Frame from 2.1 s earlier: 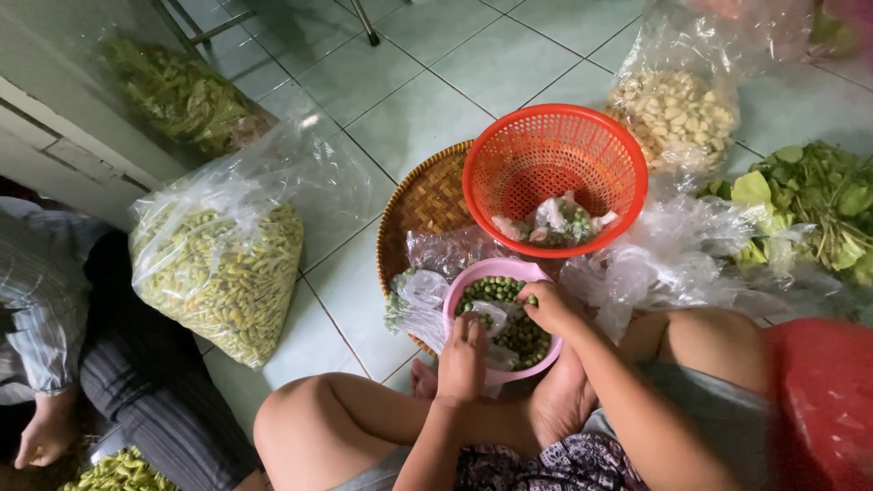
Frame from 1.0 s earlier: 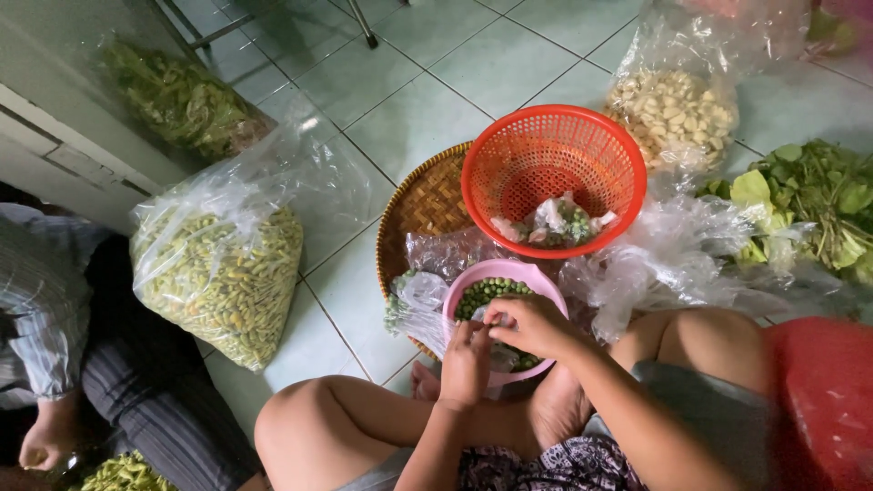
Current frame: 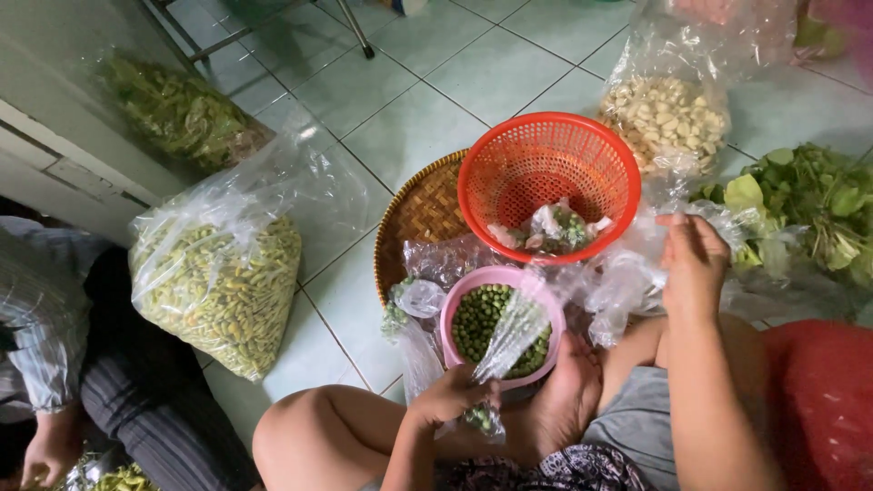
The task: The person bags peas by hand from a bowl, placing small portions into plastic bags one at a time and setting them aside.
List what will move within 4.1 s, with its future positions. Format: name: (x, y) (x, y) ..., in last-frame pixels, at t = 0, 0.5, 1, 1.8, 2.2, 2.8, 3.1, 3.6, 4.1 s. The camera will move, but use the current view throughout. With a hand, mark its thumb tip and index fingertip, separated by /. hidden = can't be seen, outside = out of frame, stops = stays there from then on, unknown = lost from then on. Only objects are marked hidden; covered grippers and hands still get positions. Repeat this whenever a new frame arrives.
small clear plastic bag of peas: (502, 360) (481, 396) (489, 333) (487, 350) (484, 341) (483, 347) (477, 340) (484, 342) (475, 366)
left hand: (502, 385)/(498, 405) (495, 399)/(486, 394) (483, 340)/(488, 334) (468, 350)/(474, 337) (484, 350)/(499, 348) (474, 348)/(487, 332) (468, 337)/(461, 328) (482, 339)/(481, 335) (457, 334)/(459, 337)
right hand: (679, 214)/(661, 222) (516, 384)/(528, 384) (507, 320)/(523, 333) (494, 331)/(499, 337) (489, 330)/(486, 325) (488, 341)/(477, 331) (485, 334)/(475, 316) (481, 328)/(480, 320) (481, 348)/(492, 350)

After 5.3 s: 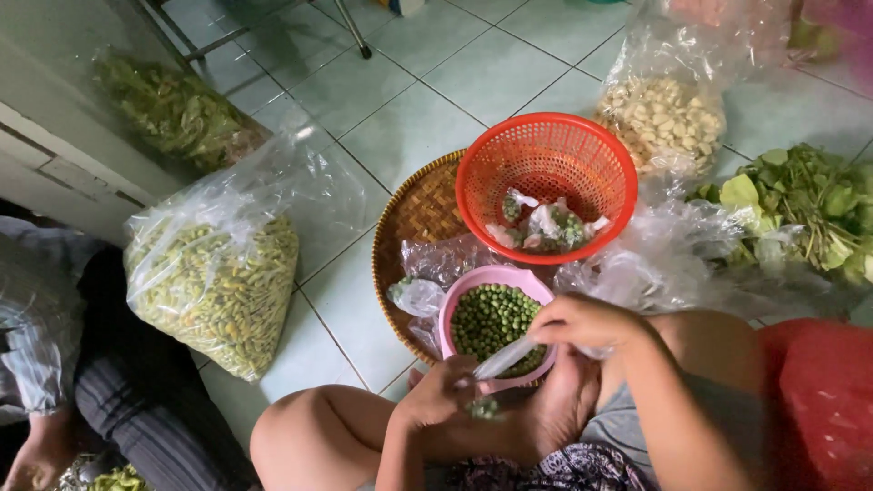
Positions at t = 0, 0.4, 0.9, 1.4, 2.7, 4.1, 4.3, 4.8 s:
small clear plastic bag of peas: (491, 379) (478, 387) (470, 328) (450, 321) (465, 346) (531, 253) (536, 231) (536, 231)
small clear plastic bag of peas: (416, 297) (416, 297) (416, 297) (416, 297) (416, 297) (415, 301) (414, 298) (485, 366)
left hand: (492, 385)/(478, 386) (486, 365)/(494, 370) (466, 338)/(466, 342) (457, 333)/(459, 341) (447, 337)/(455, 328) (437, 328)/(385, 285) (407, 306)/(404, 291) (497, 378)/(480, 307)
right hand: (537, 338)/(530, 341) (481, 385)/(453, 344) (488, 326)/(497, 335) (494, 341)/(497, 343) (463, 348)/(460, 346) (539, 264)/(544, 241) (549, 259)/(562, 230) (463, 360)/(457, 341)

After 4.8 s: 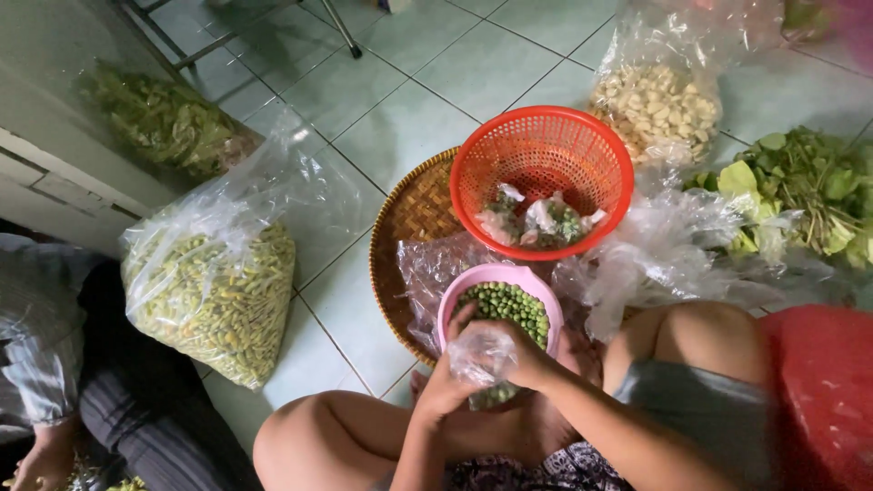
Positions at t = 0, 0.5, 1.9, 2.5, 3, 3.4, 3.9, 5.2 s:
small clear plastic bag of peas: (484, 368) (495, 355) (451, 352) (434, 337) (477, 344) (482, 338) (465, 334) (473, 322)
left hand: (497, 381)/(479, 308) (485, 377)/(492, 393) (437, 351)/(434, 365) (447, 327)/(451, 345) (455, 353)/(465, 331) (474, 354)/(478, 354) (467, 331)/(475, 328) (467, 338)/(471, 338)
right hand: (463, 362)/(457, 342) (551, 286)/(544, 281) (500, 352)/(500, 362) (487, 364)/(507, 372) (485, 331)/(484, 330) (483, 333)/(484, 323) (469, 340)/(464, 327) (476, 322)/(483, 304)

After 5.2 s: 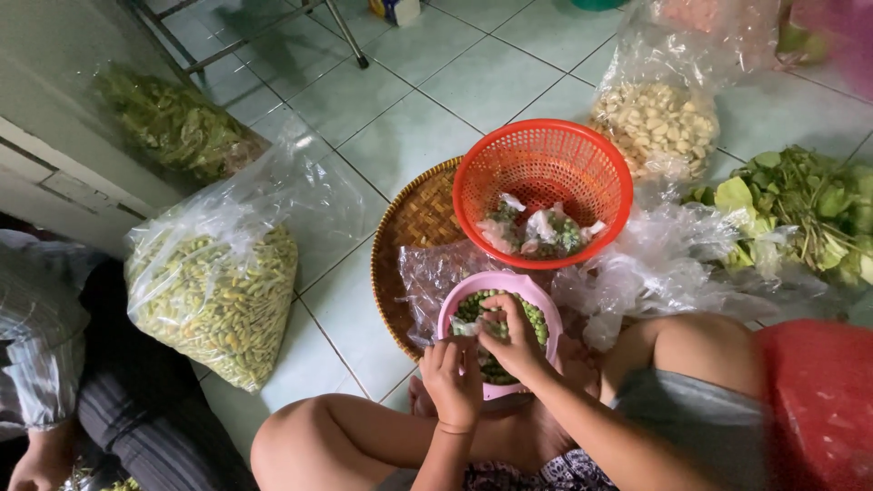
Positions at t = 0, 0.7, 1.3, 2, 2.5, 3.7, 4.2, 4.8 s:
small clear plastic bag of peas: (473, 329) (532, 256) (537, 231) stops
small empty clear plastic bag: (663, 191) (663, 191) (665, 213) (450, 315) (436, 330) (439, 325) (443, 325) (463, 334)
left hand: (467, 345)/(471, 345) (462, 340)/(462, 336) (458, 340)/(461, 338) (395, 353)/(426, 317) (459, 341)/(453, 345) (482, 341)/(471, 343) (456, 336)/(459, 342) (469, 346)/(467, 351)
right hand: (476, 330)/(483, 311) (563, 243)/(536, 244) (673, 252)/(669, 247) (498, 357)/(499, 352) (496, 392)/(492, 392) (480, 331)/(476, 327) (486, 338)/(496, 341) (487, 325)/(490, 329)

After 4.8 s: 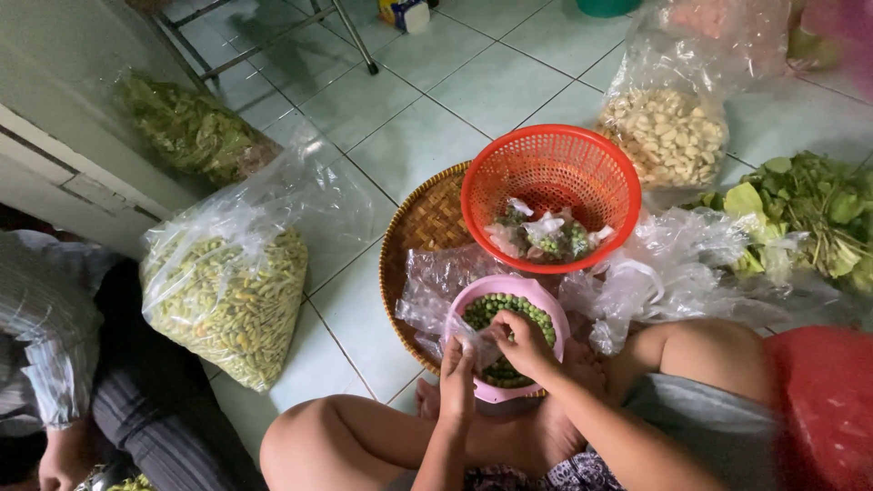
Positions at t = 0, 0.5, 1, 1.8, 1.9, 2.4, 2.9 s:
small empty clear plastic bag: (467, 337) (473, 333) (485, 336) (490, 333) (489, 334) (479, 329) (456, 315)
left hand: (473, 350)/(470, 354) (480, 340)/(471, 324) (488, 347)/(488, 355) (485, 356)/(491, 344) (487, 357)/(487, 352) (470, 358)/(484, 344) (457, 349)/(463, 339)
right hand: (491, 329)/(494, 333) (491, 339)/(493, 334) (503, 331)/(492, 321) (501, 352)/(501, 341) (506, 344)/(503, 344) (496, 313)/(488, 316) (507, 358)/(498, 334)

